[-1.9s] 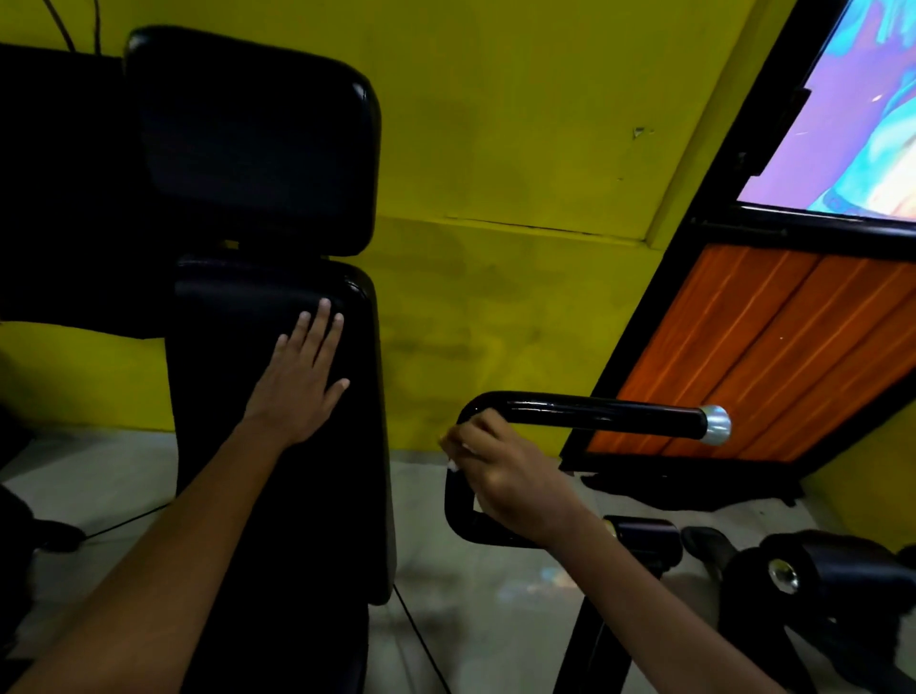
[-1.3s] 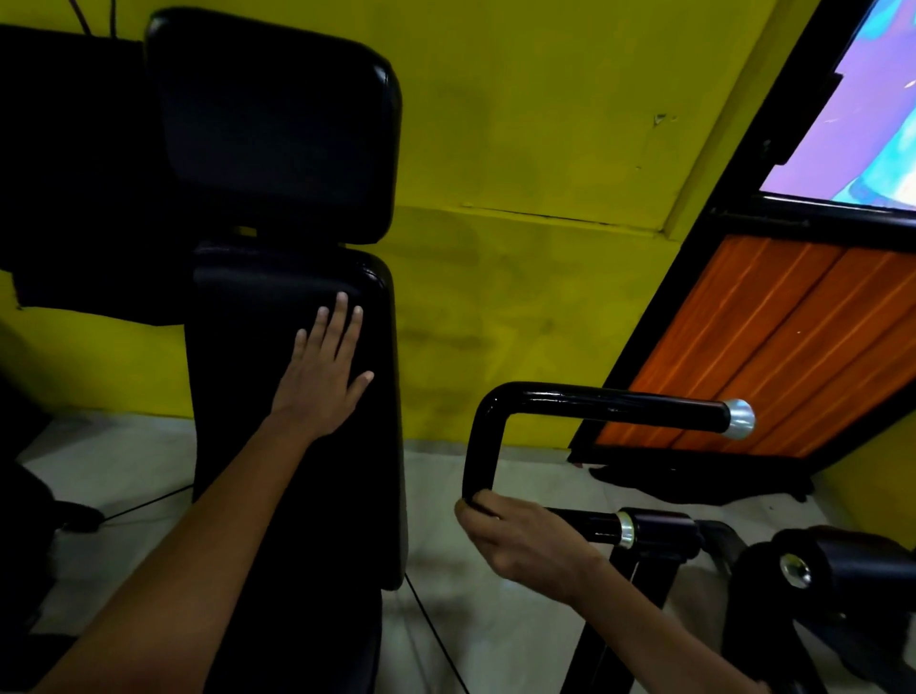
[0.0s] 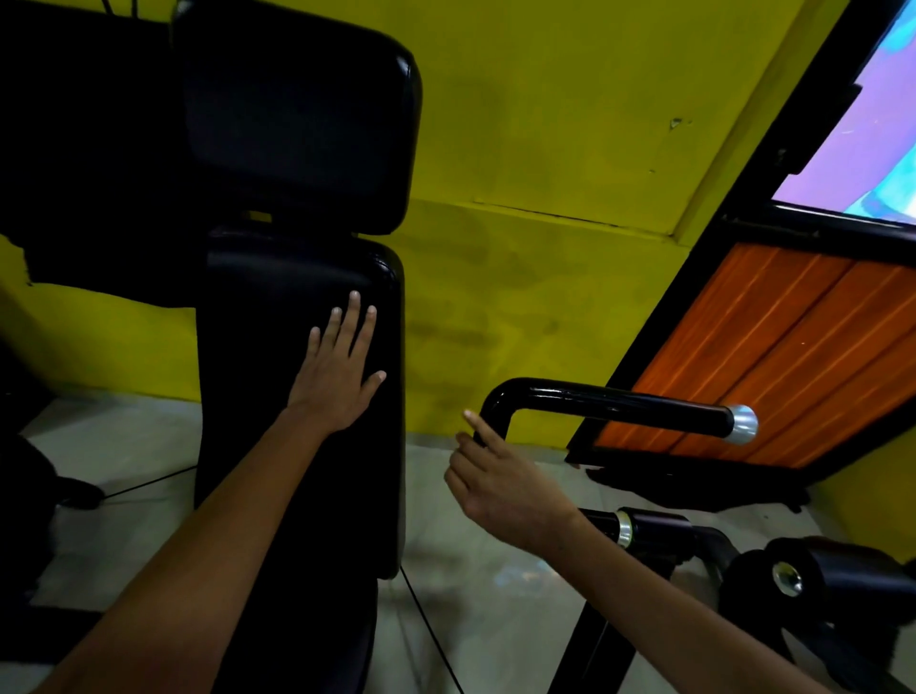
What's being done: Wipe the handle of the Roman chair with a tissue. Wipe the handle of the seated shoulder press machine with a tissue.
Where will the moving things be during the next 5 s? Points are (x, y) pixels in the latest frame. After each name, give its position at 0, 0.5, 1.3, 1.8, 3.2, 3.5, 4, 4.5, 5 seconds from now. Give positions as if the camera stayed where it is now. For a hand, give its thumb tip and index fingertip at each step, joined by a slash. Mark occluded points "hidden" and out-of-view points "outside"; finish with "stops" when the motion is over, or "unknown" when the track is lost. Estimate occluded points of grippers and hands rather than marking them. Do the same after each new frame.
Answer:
crumpled white tissue: hidden hidden (507, 425) (512, 432) (542, 361) (530, 391) (183, 678) hidden hidden
left hand: (382, 372)/(366, 309) (382, 373)/(366, 309) (384, 372)/(366, 310) (383, 373)/(366, 310) (378, 394)/(353, 350) (297, 438)/(276, 371) unknown
right hand: (464, 468)/(469, 465) (462, 446)/(472, 448) (524, 421)/(522, 417) (518, 425)/(508, 423) (541, 342)/(539, 357) (533, 357)/(534, 382) (139, 589)/outside unknown

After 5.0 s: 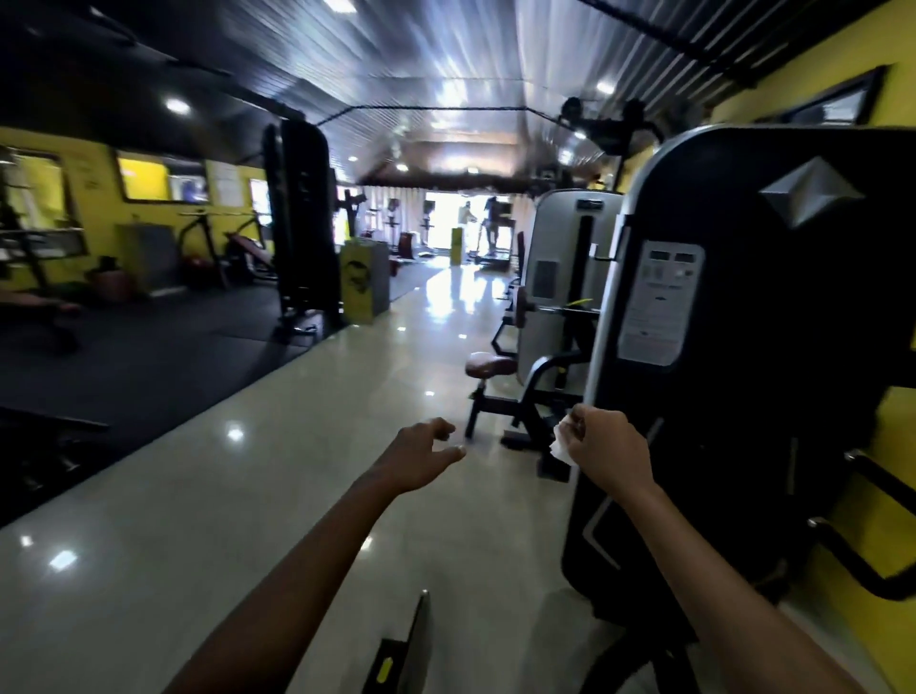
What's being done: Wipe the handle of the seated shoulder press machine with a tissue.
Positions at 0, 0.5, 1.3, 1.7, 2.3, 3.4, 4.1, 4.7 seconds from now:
crumpled white tissue: (563, 442) (426, 420) (535, 415) (597, 420) (649, 417) (864, 460) hidden hidden
left hand: (458, 447)/(448, 427) (348, 431)/(345, 415) (447, 394)/(454, 386) (534, 389)/(543, 386) (621, 391)/(636, 390) (794, 470)/(815, 467) (780, 531)/(819, 510) (787, 517)/(817, 505)
right hand: (560, 420)/(569, 430) (428, 399)/(438, 410) (541, 401)/(543, 416) (604, 406)/(605, 419) (657, 405)/(654, 418) (857, 458)/(868, 459) (859, 459)/(861, 456) (856, 476)/(859, 470)

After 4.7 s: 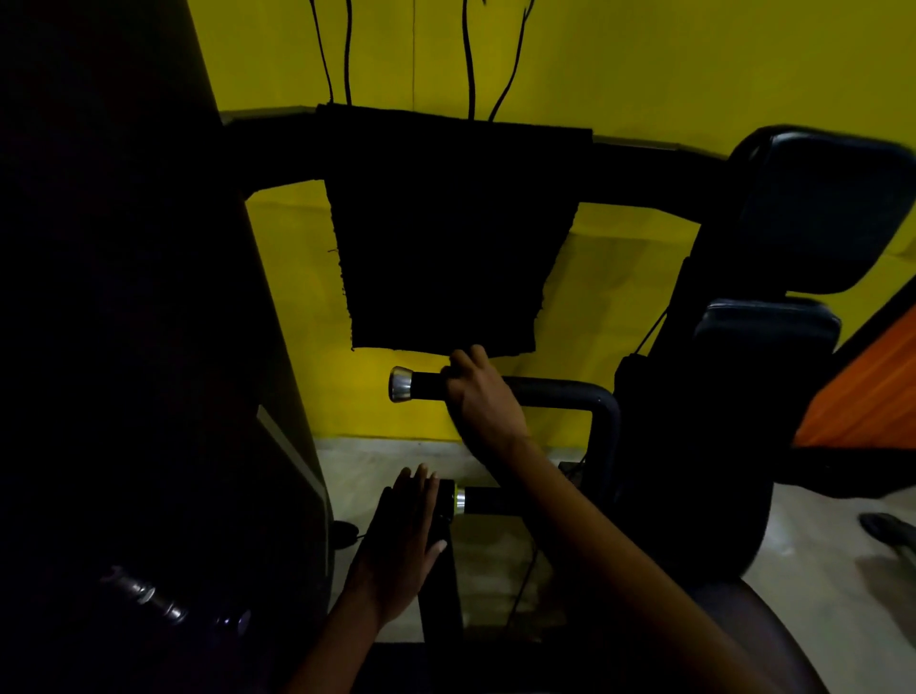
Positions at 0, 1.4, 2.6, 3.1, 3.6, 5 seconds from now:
crumpled white tissue: hidden hidden hidden (557, 396) (591, 399) hidden
right hand: (452, 414)/(455, 406) (604, 397)/(599, 392) (430, 400)/(429, 388) (559, 406)/(565, 397) (590, 413)/(601, 406) unknown

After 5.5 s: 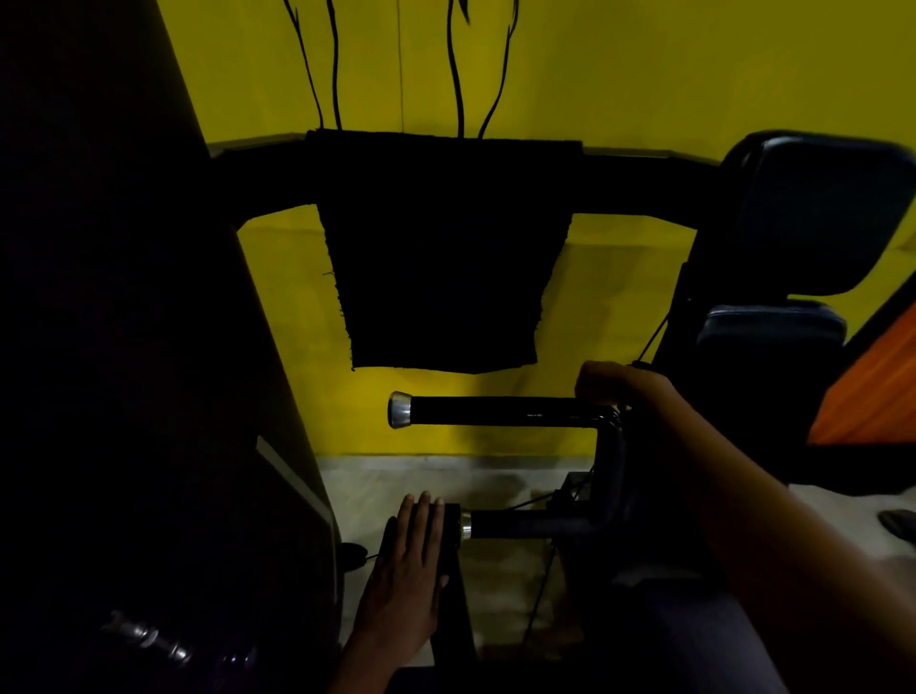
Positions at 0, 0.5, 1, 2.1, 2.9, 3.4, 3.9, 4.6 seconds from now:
crumpled white tissue: hidden hidden hidden (605, 418) (599, 516) (608, 429) (627, 427) (606, 533)

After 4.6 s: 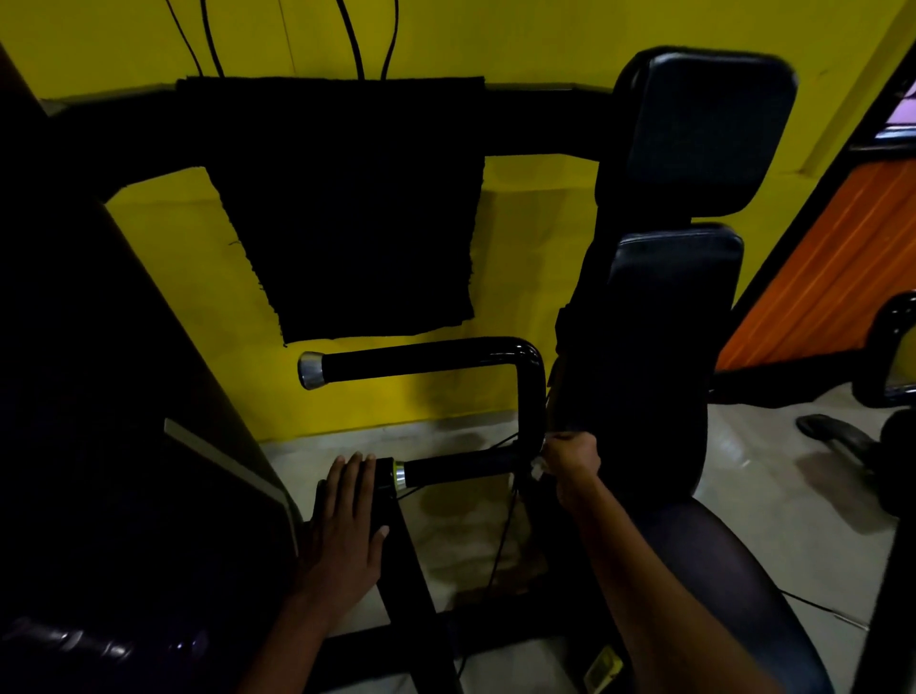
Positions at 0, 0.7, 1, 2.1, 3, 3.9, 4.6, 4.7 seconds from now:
crumpled white tissue: (538, 465) (507, 339) (507, 359) hidden (498, 426) hidden hidden hidden
right hand: (546, 440)/(546, 440) (507, 363)/(501, 341) (509, 394)/(506, 374) (515, 452)/(521, 441) (506, 475)/(500, 444) (392, 528)/(392, 493) (494, 446)/(491, 432) (490, 435)/(484, 423)

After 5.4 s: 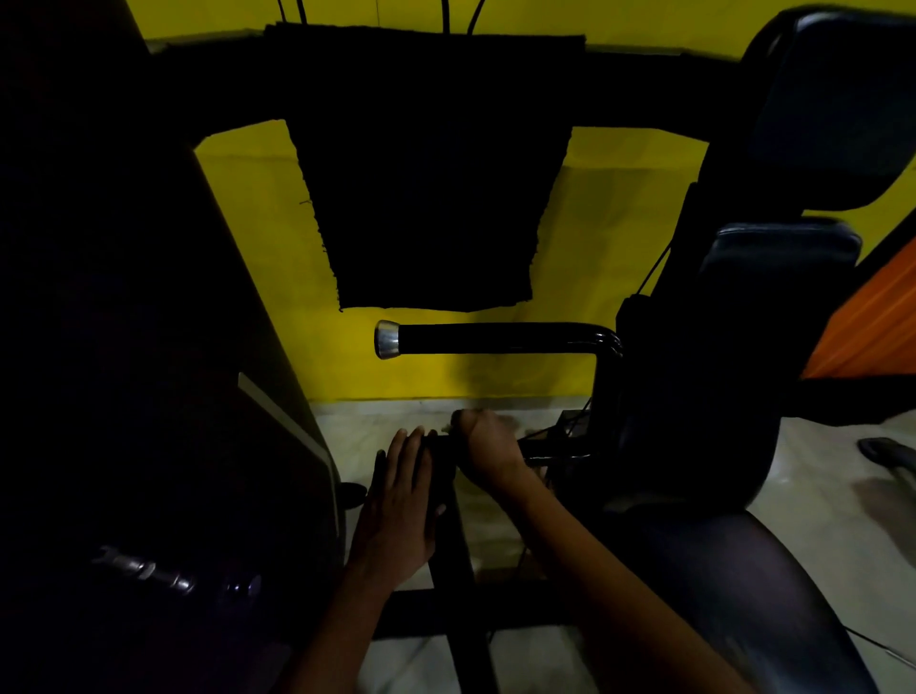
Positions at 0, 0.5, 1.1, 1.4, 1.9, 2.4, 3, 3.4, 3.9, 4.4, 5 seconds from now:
crumpled white tissue: hidden hidden (571, 444) (562, 461) hidden hidden (582, 470) (512, 478) (488, 475) (470, 435) (397, 300)
right hand: (455, 437)/(456, 431) (536, 423)/(530, 418) (574, 485)/(579, 456) (553, 490)/(554, 471) (451, 498)/(460, 467) (552, 485)/(557, 460) (577, 469)/(580, 459) (510, 493)/(515, 481) (490, 466)/(480, 478) (470, 491)/(471, 456) (421, 333)/(410, 311)

